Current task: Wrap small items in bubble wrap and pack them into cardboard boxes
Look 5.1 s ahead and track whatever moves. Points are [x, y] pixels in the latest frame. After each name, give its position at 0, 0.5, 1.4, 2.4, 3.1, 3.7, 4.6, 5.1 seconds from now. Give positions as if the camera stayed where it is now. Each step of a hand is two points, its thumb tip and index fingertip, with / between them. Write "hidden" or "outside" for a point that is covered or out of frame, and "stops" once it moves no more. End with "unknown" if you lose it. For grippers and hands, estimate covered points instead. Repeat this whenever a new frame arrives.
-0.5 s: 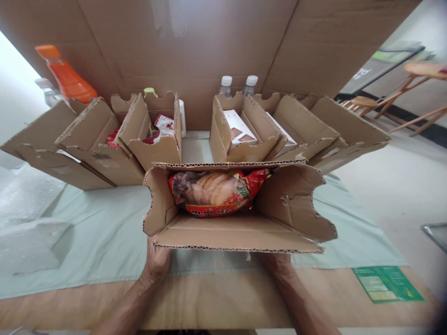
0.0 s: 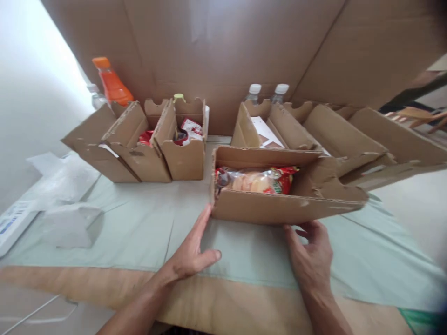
cardboard box with red and clear snack bag: [276, 189] [263, 185] stops
bubble wrap sheet: [72, 225] [72, 225] [212, 263] [232, 261] [206, 298] [194, 267] [200, 262] [192, 265]
left hand: [217, 253]/[209, 207] [176, 262]/[181, 235] [153, 280]/[163, 240] [186, 264]/[189, 239] [184, 234]/[189, 219] [178, 297]/[183, 273] [179, 279]/[182, 271] [178, 270]/[181, 257]
right hand: [284, 221]/[295, 216] [177, 231]/[171, 225] [225, 275]/[230, 267] [283, 284]/[279, 261] outside/[235, 308] outside/[215, 302] [201, 300]/[194, 291] [199, 286]/[194, 276]

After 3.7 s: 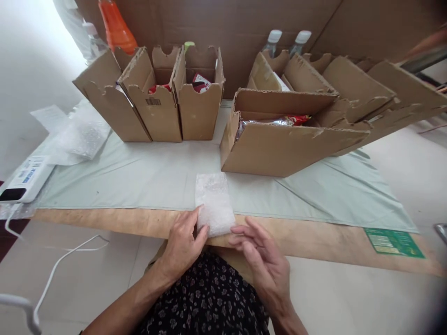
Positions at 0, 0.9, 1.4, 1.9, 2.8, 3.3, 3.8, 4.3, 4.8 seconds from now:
cardboard box with red and clear snack bag: [283, 137] [283, 137] [283, 137] [283, 137] [283, 137] [282, 152] [272, 146] [269, 146] [305, 166]
bubble wrap sheet: [214, 205] [218, 204] [210, 207] [212, 231] outside [289, 160] [293, 157] [307, 167] [324, 180]
left hand: [203, 224]/[206, 208] [203, 212]/[205, 207] [201, 206]/[203, 197] [213, 228]/[210, 222] [256, 145]/[271, 116] [248, 158]/[266, 152] [256, 154]/[265, 151] [248, 157]/[231, 117] [252, 191]/[237, 150]
right hand: [241, 240]/[239, 217] [223, 224]/[217, 220] [220, 216]/[215, 211] [228, 236]/[224, 233] [418, 124]/[415, 115] [308, 150]/[305, 160] [312, 147]/[307, 154] [397, 138]/[380, 137] [332, 187]/[328, 178]

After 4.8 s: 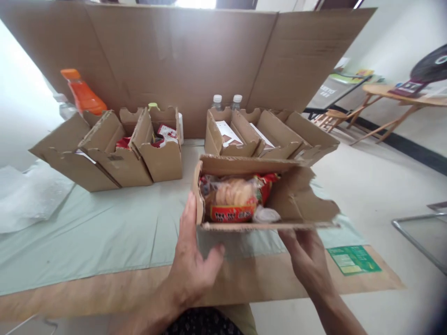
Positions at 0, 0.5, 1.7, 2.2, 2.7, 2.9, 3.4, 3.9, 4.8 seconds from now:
cardboard box with red and clear snack bag: [258, 196] [267, 224] [187, 199] [192, 200] [229, 204] [227, 197] [227, 183] [208, 163] [201, 151]
bubble wrap sheet: [266, 215] [266, 243] [209, 189] [209, 186] hidden hidden hidden hidden hidden
left hand: [208, 236]/[188, 198] [199, 254]/[175, 215] [205, 290]/[167, 241] [209, 297]/[182, 256] [179, 201]/[173, 180] [180, 194]/[173, 175] [201, 187]/[193, 168] unknown
right hand: [272, 222]/[271, 211] [282, 250]/[278, 227] [222, 182]/[224, 159] [229, 173]/[225, 159] [244, 254]/[252, 225] [237, 232]/[243, 204] [223, 227]/[251, 199] [210, 195]/[231, 168] [238, 149]/[239, 146]

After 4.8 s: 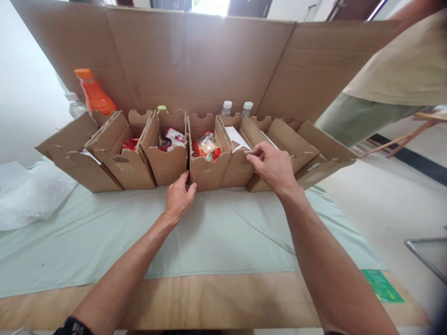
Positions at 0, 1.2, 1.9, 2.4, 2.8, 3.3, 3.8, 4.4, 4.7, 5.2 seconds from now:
cardboard box with red and clear snack bag: [208, 156] [203, 134] stops
cardboard box with dark red and white pouch: [166, 149] [166, 148] [195, 230] [231, 216] [229, 185] stops
bubble wrap sheet: [36, 194] [36, 194] [36, 194] [36, 194] [36, 194] [36, 194] [59, 204] [212, 275] [218, 281] [215, 278]
left hand: [192, 184]/[191, 173] [160, 263]/[168, 261] [127, 262]/[126, 242] [180, 253]/[174, 227] [163, 249]/[162, 222] [135, 266]/[143, 251] [130, 264]/[136, 250] [166, 266]/[163, 237] [177, 264]/[188, 256] [176, 259]/[181, 243]
right hand: [248, 157]/[249, 154] [170, 152]/[171, 147] [245, 258]/[233, 252] [246, 252]/[255, 250] [242, 240]/[251, 216] [44, 238]/[32, 232] [96, 234]/[90, 217] [255, 269]/[249, 263] [255, 266]/[251, 261] [254, 264]/[249, 252]

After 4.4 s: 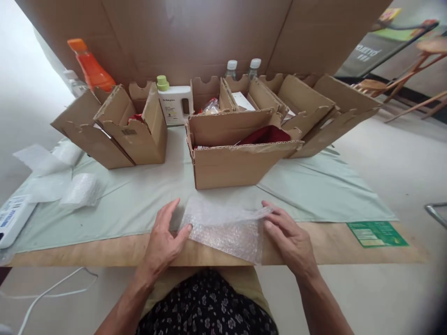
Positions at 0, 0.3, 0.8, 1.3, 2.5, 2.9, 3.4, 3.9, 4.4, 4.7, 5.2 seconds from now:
bubble wrap sheet: [225, 226] [231, 229] [227, 225] [227, 228] [223, 233] [209, 243] [186, 221] [160, 227] [164, 216] [163, 214] [160, 217]
left hand: [183, 222]/[178, 199] [193, 219]/[202, 214] [191, 214]/[195, 200] [205, 250]/[207, 220] [190, 231]/[187, 233] [173, 222]/[172, 211] [154, 221]/[154, 222] [165, 250]/[171, 254] [154, 254]/[148, 230] [159, 233]/[159, 216] [159, 237]/[162, 229]
right hand: [264, 221]/[258, 218] [264, 218]/[260, 215] [264, 216]/[259, 206] [271, 254]/[268, 225] [249, 221]/[251, 220] [242, 246]/[242, 223] [212, 216]/[209, 197] [185, 252]/[161, 241] [180, 241]/[170, 236] [183, 241]/[173, 233] [176, 230]/[171, 224]

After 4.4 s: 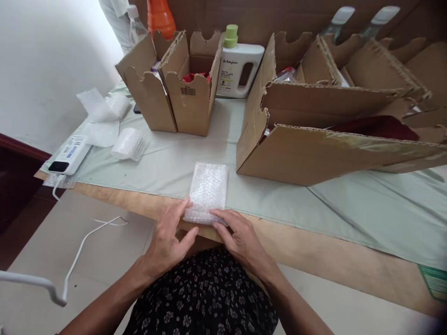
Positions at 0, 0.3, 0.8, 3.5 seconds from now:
bubble wrap sheet: [208, 193] [206, 191] [204, 193] [302, 155]
left hand: [191, 224]/[190, 201] [195, 206]/[196, 190] [197, 210]/[201, 204] [268, 165]/[292, 163]
right hand: [216, 221]/[207, 213] [220, 222]/[213, 211] [216, 209]/[210, 201] [329, 143]/[326, 150]

